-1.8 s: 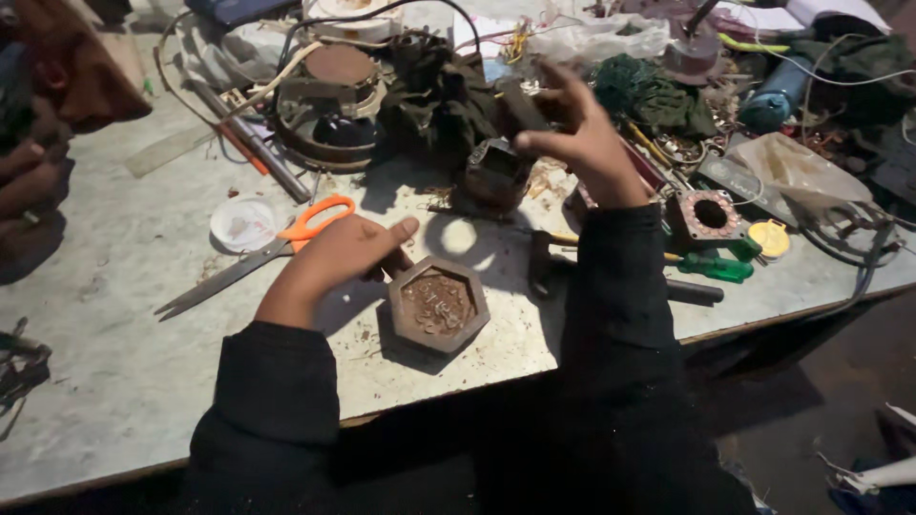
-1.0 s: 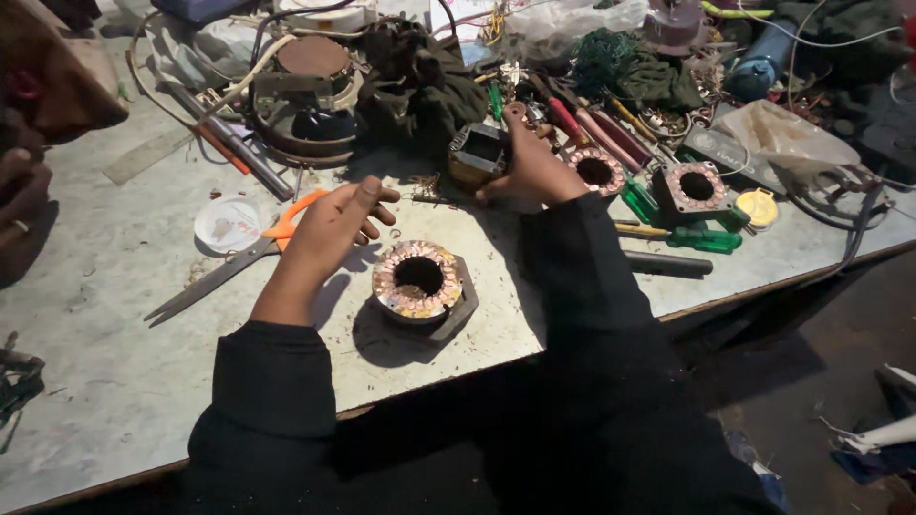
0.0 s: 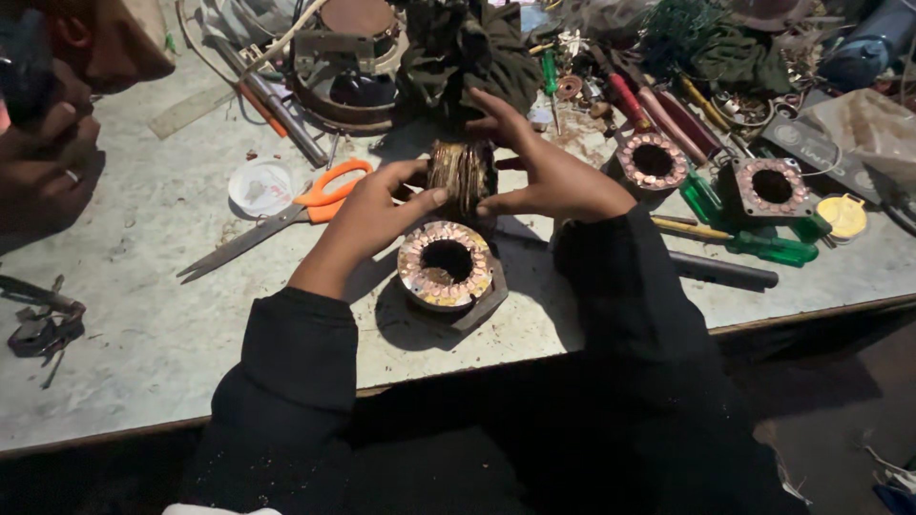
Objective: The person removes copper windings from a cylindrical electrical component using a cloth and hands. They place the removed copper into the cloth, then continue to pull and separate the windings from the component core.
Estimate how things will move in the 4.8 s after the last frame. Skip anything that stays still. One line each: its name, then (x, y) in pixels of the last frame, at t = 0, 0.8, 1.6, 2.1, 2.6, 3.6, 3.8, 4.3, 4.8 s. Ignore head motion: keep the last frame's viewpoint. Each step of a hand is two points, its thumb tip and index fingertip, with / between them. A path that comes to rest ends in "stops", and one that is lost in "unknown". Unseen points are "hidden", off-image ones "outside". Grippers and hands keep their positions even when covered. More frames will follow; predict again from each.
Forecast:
round stator with cut copper windings: (445, 267) (445, 267) (445, 267) (443, 268) (470, 321) stops
copper-wound transformer coil with square core: (461, 177) (461, 188) (299, 115) (326, 137) outside outside outside outside outside
left hand: (440, 198)/(428, 170) (438, 154)/(456, 171) (203, 101)/(268, 74) (279, 109)/(336, 106) (240, 389)/(363, 375) outside outside/(329, 486) outside outside
right hand: (479, 218)/(471, 92) (512, 233)/(508, 190) (462, 203)/(457, 149) (433, 311)/(451, 217) (481, 444)/(470, 408) outside outside outside outside

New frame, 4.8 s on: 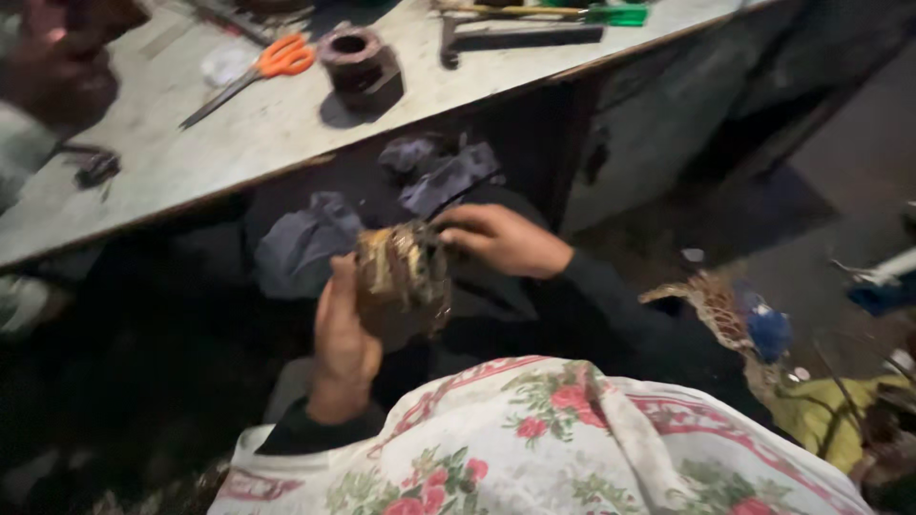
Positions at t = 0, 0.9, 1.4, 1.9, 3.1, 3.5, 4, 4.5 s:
copper-wound transformer coil with square core: (402, 270) (373, 291) (269, 287) (247, 282) (324, 278) (347, 293) (289, 291) (213, 316)
left hand: (334, 260)/(383, 244) (362, 304)/(372, 290) (213, 296)/(230, 272) (167, 304)/(179, 278) (232, 284)/(270, 263) (263, 282)/(306, 264) (215, 304)/(249, 281) (127, 342)/(160, 299)
right hand: (445, 238)/(431, 228) (425, 245)/(403, 232) (392, 364)/(369, 344) (400, 342)/(392, 312) (399, 268)/(377, 276) (409, 271)/(388, 277) (380, 313)/(367, 339) (386, 260)/(369, 298)

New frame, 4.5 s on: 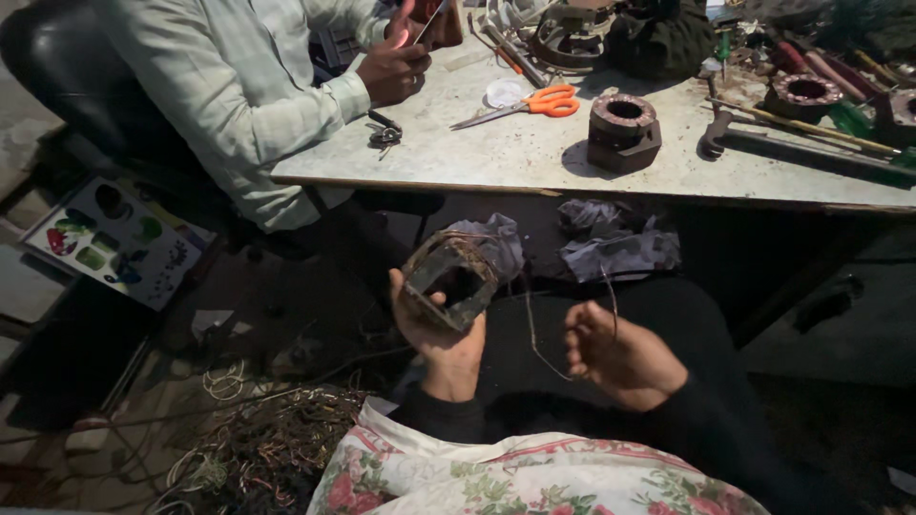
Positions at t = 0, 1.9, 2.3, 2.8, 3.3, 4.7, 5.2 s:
copper-wound transformer coil with square core: (449, 282) (525, 289) (565, 307) (595, 317) (590, 333) (598, 314) (599, 301)
left hand: (387, 273)/(426, 253) (470, 268)/(511, 250) (535, 316)/(559, 298) (575, 339)/(584, 319) (552, 319)/(600, 333) (605, 359)/(598, 343) (607, 354)/(540, 299)
right hand: (593, 299)/(562, 325) outside/(909, 195) (607, 344)/(590, 279) (613, 348)/(607, 274) (612, 365)/(603, 282) (625, 316)/(609, 272) (624, 310)/(608, 252)

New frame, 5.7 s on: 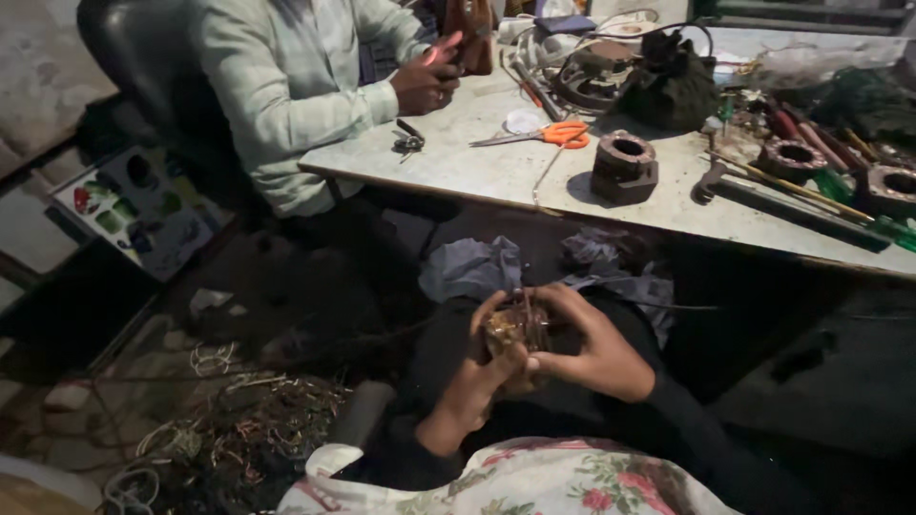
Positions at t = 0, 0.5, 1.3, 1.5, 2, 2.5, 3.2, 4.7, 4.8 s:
copper-wound transformer coil with square core: (515, 339) (508, 340) (484, 343) (466, 341) (461, 345) (453, 345) (462, 353) (479, 359) (470, 357)
left hand: (518, 351)/(501, 295) (511, 341)/(502, 303) (505, 356)/(474, 311) (493, 355)/(451, 307) (489, 366)/(440, 312) (480, 367)/(431, 314) (492, 374)/(444, 323) (504, 381)/(460, 327) (496, 380)/(450, 325)
right hand: (533, 364)/(530, 296) (581, 308)/(562, 275) (643, 254)/(586, 218) (618, 285)/(602, 236) (764, 210)/(784, 146) (699, 229)/(696, 231) (737, 192)/(658, 213) (781, 173)/(731, 237) (801, 178)/(737, 238)

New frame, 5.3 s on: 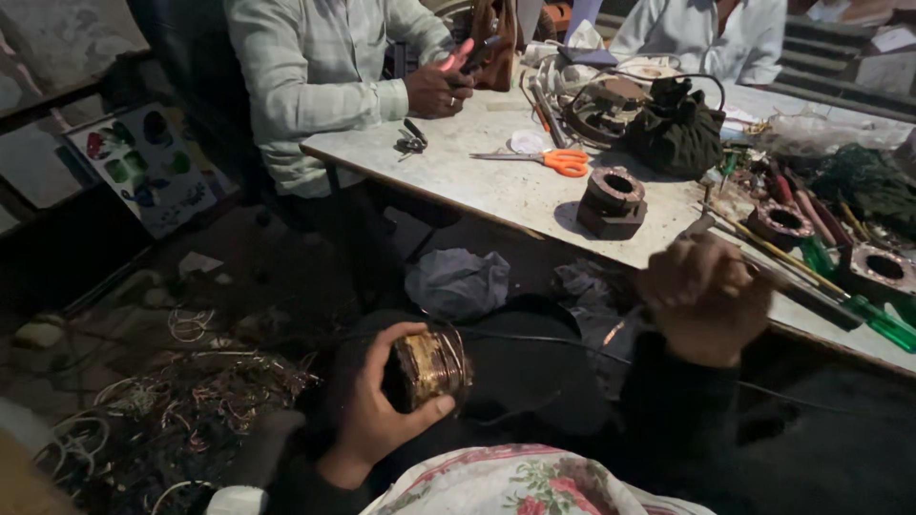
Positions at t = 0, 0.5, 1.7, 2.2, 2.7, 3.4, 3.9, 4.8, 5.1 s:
copper-wound transformer coil with square core: (429, 370) (467, 393) (406, 339) (406, 340) (372, 327) (289, 315) (382, 324) (464, 373) (460, 376)
left hand: (448, 401)/(419, 328) (471, 429)/(474, 354) (423, 368)/(394, 298) (424, 368)/(394, 300) (398, 347)/(357, 287) (289, 328)/(249, 278) (358, 307)/(381, 296) (458, 379)/(462, 349) (449, 350)/(473, 356)
right hand: (779, 278)/(700, 297) (907, 511)/outside (605, 378)/(577, 347) (589, 352)/(596, 371) (528, 340)/(553, 358) (456, 454)/(495, 431) (480, 477)/(494, 484) (510, 485)/(455, 446) (559, 408)/(521, 416)

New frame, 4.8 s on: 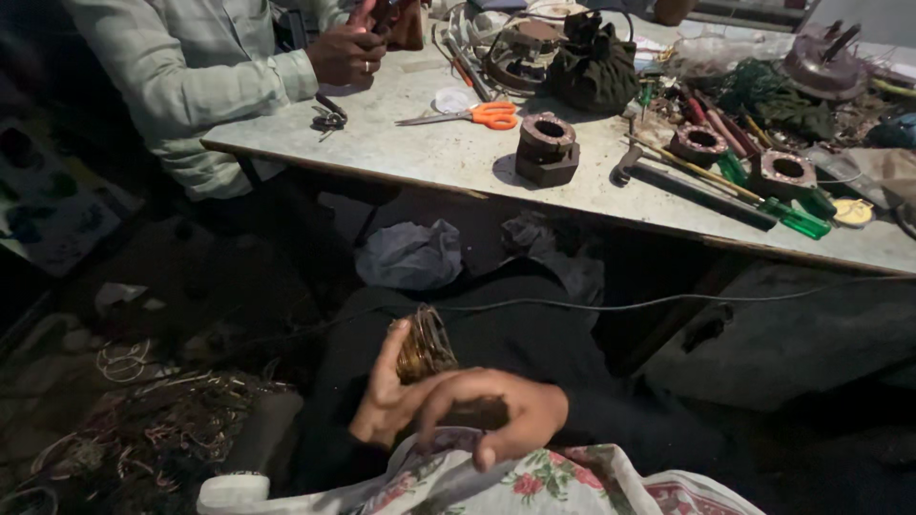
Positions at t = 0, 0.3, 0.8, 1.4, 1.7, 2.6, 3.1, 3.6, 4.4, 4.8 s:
copper-wound transformer coil with square core: (425, 348) (423, 352) (384, 332) (397, 352) (351, 345) (420, 372) (412, 324) (442, 338) (456, 351) (448, 347)
left hand: (420, 355)/(419, 325) (406, 329)/(431, 329) (381, 339)/(361, 312) (391, 388)/(364, 315) (356, 384)/(308, 315) (437, 422)/(385, 335) (353, 305)/(399, 295) (395, 304)/(442, 302) (421, 315)/(473, 327) (409, 312)/(462, 323)
right hand: (486, 448)/(425, 425) (521, 361)/(486, 377) (557, 225)/(544, 282) (544, 208)/(541, 249) (530, 247)/(518, 222) (460, 316)/(445, 328) (503, 329)/(488, 336) (523, 326)/(506, 328) (513, 323)/(502, 311) (508, 327)/(499, 300)

